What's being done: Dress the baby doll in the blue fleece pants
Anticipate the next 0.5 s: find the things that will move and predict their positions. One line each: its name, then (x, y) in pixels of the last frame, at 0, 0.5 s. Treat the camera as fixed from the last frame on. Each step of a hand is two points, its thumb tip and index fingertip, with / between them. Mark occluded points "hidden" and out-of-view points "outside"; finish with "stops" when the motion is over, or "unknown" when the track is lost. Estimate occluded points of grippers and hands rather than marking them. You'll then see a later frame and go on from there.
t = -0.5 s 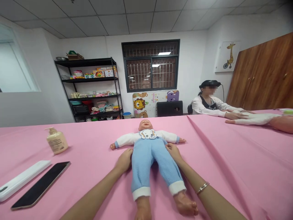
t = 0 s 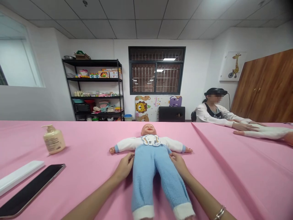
left hand: (135, 157)/(139, 156) (131, 152)/(129, 151)

